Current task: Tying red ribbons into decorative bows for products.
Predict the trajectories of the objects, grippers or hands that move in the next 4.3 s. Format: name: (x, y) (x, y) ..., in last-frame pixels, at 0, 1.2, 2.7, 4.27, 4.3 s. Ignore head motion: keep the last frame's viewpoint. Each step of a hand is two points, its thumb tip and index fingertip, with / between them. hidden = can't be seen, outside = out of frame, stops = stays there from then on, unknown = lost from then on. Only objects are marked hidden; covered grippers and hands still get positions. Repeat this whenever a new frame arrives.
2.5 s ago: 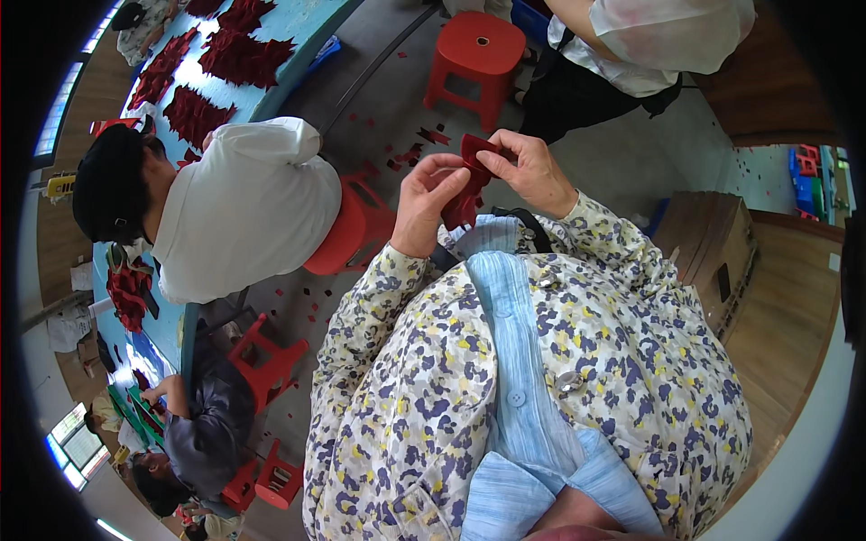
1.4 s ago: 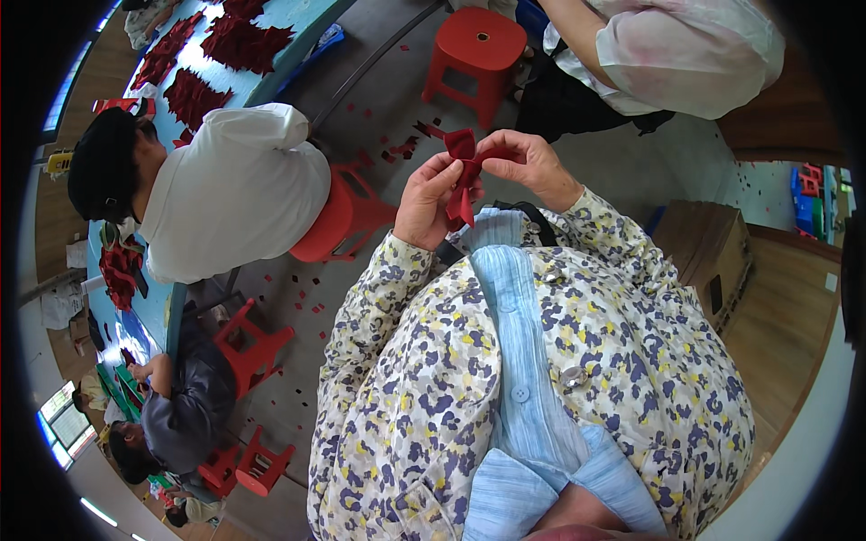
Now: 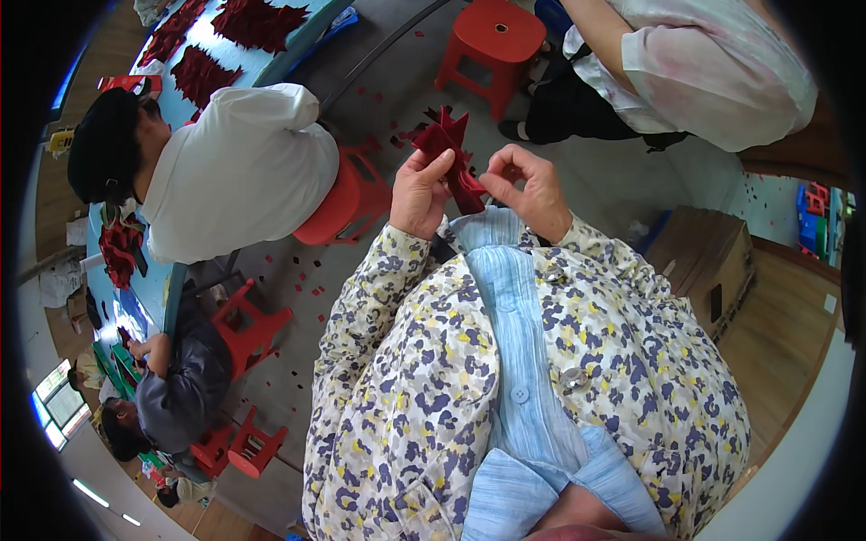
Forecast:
dark red ribbon bow: (452, 160) (468, 148) (469, 162) (451, 145) (451, 145)
right hand: (481, 176)/(493, 174) (491, 161)/(496, 162) (487, 135)/(484, 145) (487, 130)/(478, 146) (488, 127)/(481, 141)

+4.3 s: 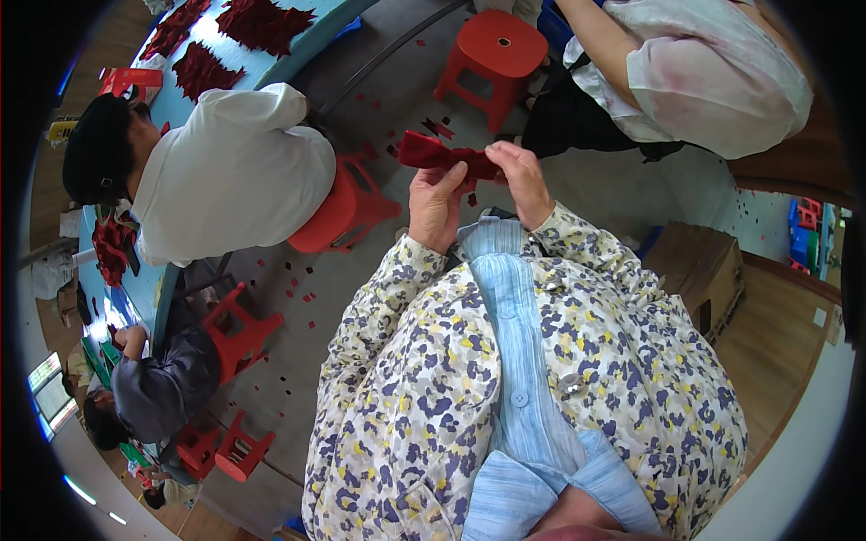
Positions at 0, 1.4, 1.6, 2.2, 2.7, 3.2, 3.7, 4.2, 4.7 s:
dark red ribbon bow: (451, 160) (485, 162) (480, 163) (473, 174) (472, 174) (468, 186) (466, 177) (463, 180) (454, 167)
left hand: (462, 166)/(454, 152) (460, 179)/(468, 178) (470, 180)/(473, 177) (467, 186)/(471, 177) (471, 186)/(474, 177) (476, 196)/(476, 186) (450, 194)/(445, 185) (444, 192)/(447, 189) (446, 174)/(447, 168)
right hand: (488, 144)/(480, 157) (486, 142)/(482, 142) (479, 147)/(475, 151) (497, 140)/(483, 151) (489, 168)/(478, 138) (484, 178)/(486, 172) (476, 169)/(476, 165) (457, 193)/(454, 189) (456, 170)/(452, 169)

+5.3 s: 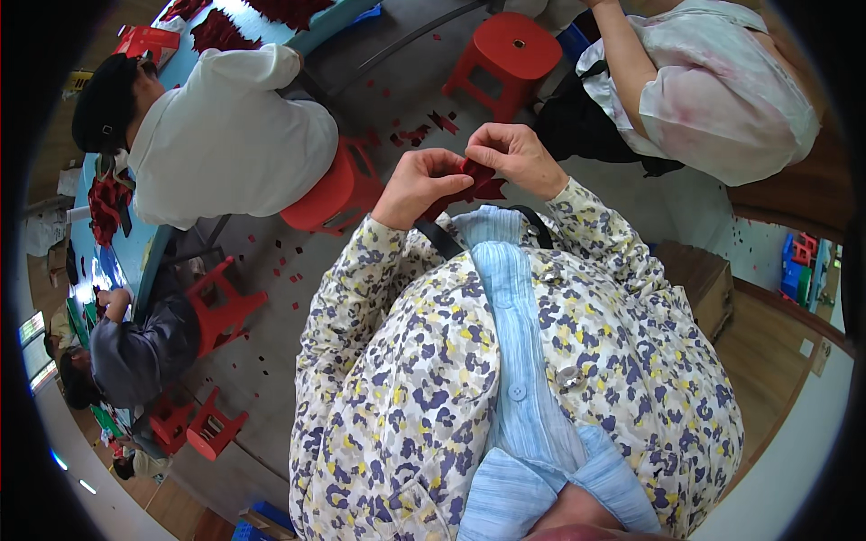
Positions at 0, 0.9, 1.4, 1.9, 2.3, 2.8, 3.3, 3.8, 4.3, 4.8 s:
dark red ribbon bow: (475, 177) (468, 199) (468, 157) (438, 154) (442, 155) (444, 153) (453, 156) (454, 167) (451, 169) (448, 171)
left hand: (468, 179)/(470, 169) (464, 197)/(465, 187) (383, 165)/(396, 175) (441, 156)/(443, 146) (457, 167)/(453, 150) (465, 176)/(455, 147) (469, 181)/(462, 150) (476, 195)/(477, 164) (480, 197)/(475, 165) (478, 196)/(469, 166)
right hand: (470, 158)/(468, 154) (480, 183)/(479, 173) (487, 164)/(487, 158) (478, 165)/(478, 153) (480, 170)/(482, 161) (482, 165)/(480, 166) (483, 175)/(482, 181) (487, 173)/(485, 183) (487, 178)/(484, 183) (492, 183)/(492, 175)

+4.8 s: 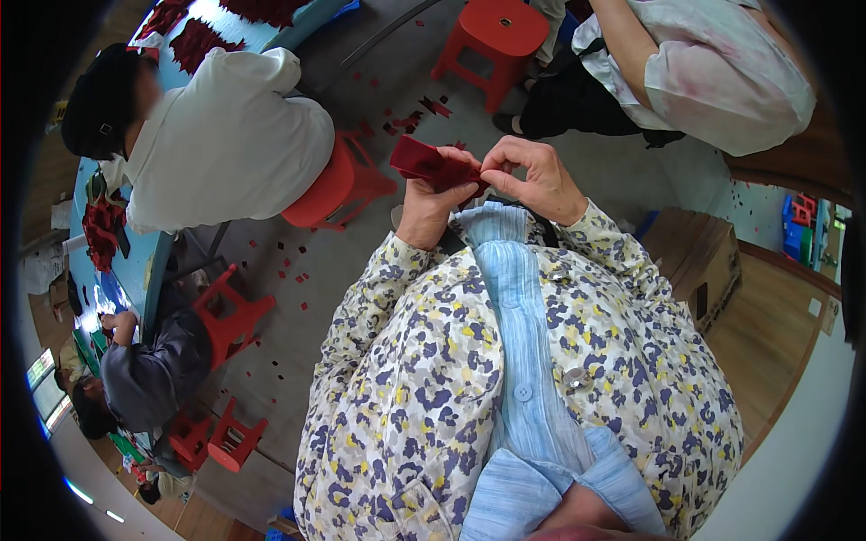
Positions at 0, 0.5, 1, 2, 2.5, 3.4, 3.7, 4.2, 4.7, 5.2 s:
left hand: (476, 189)/(464, 159) (481, 195)/(466, 166) (459, 178)/(461, 162) (434, 171)/(447, 157) (440, 169)/(448, 147) (452, 171)/(453, 154) (453, 176)/(453, 159) (460, 180)/(457, 159) (449, 181)/(448, 161) (446, 172)/(451, 154)
right hand: (490, 176)/(489, 167) (489, 183)/(491, 180) (483, 190)/(487, 182) (473, 184)/(475, 174) (481, 162)/(481, 157) (481, 175)/(485, 183) (486, 181)/(487, 186) (480, 190)/(489, 195) (476, 179)/(480, 186) (481, 184)/(489, 179)

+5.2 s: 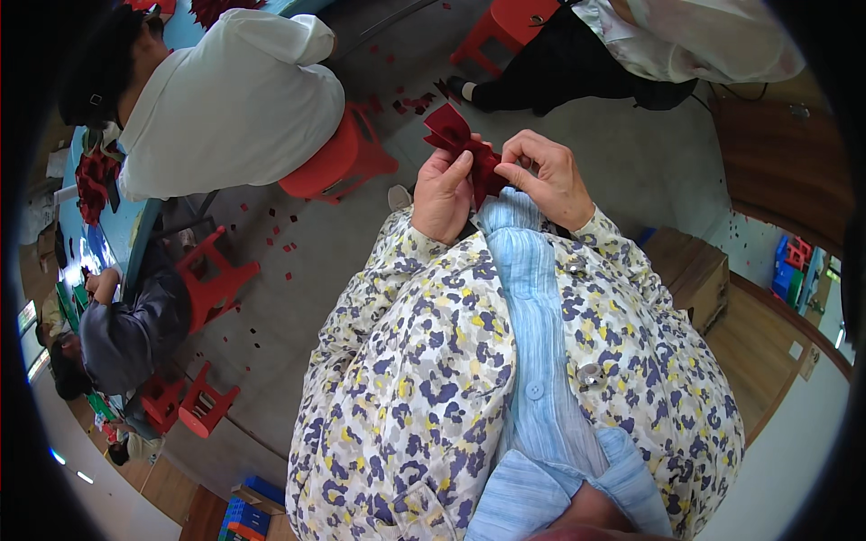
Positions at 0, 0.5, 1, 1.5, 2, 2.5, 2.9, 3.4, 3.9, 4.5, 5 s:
dark red ribbon bow: (468, 150) (465, 150) (484, 150) (480, 144) (472, 147) (469, 148) (487, 171) (477, 188) (480, 191) (483, 196) (483, 200)
left hand: (465, 152)/(472, 135) (464, 158)/(467, 133) (483, 164)/(476, 136) (448, 150)/(461, 136) (422, 131)/(437, 126) (439, 136)/(443, 133) (462, 191)/(457, 187) (455, 212)/(450, 198) (464, 224)/(450, 213) (454, 212)/(450, 207) (448, 217)/(450, 213)
right hand: (500, 169)/(509, 165) (498, 169)/(502, 158) (497, 177)/(485, 173) (501, 161)/(486, 164) (495, 166)/(492, 170) (504, 167)/(508, 157) (522, 171)/(522, 159) (518, 189)/(517, 178) (516, 191)/(512, 182) (519, 199)/(517, 191) (519, 205)/(518, 199)

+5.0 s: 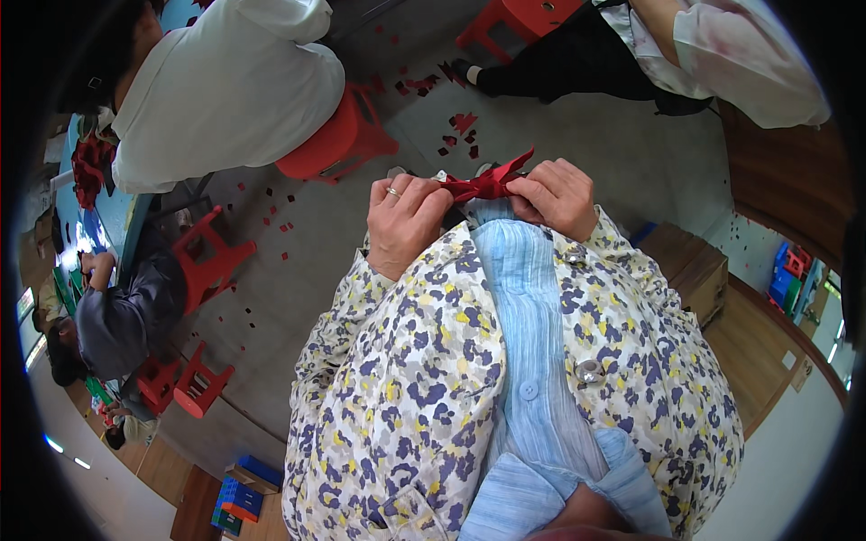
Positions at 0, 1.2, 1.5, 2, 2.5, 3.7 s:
right hand: (518, 193)/(517, 186) (510, 190)/(511, 182) (507, 189)/(509, 183) (506, 191)/(508, 183) (501, 177)/(500, 174) (497, 182)/(498, 176)

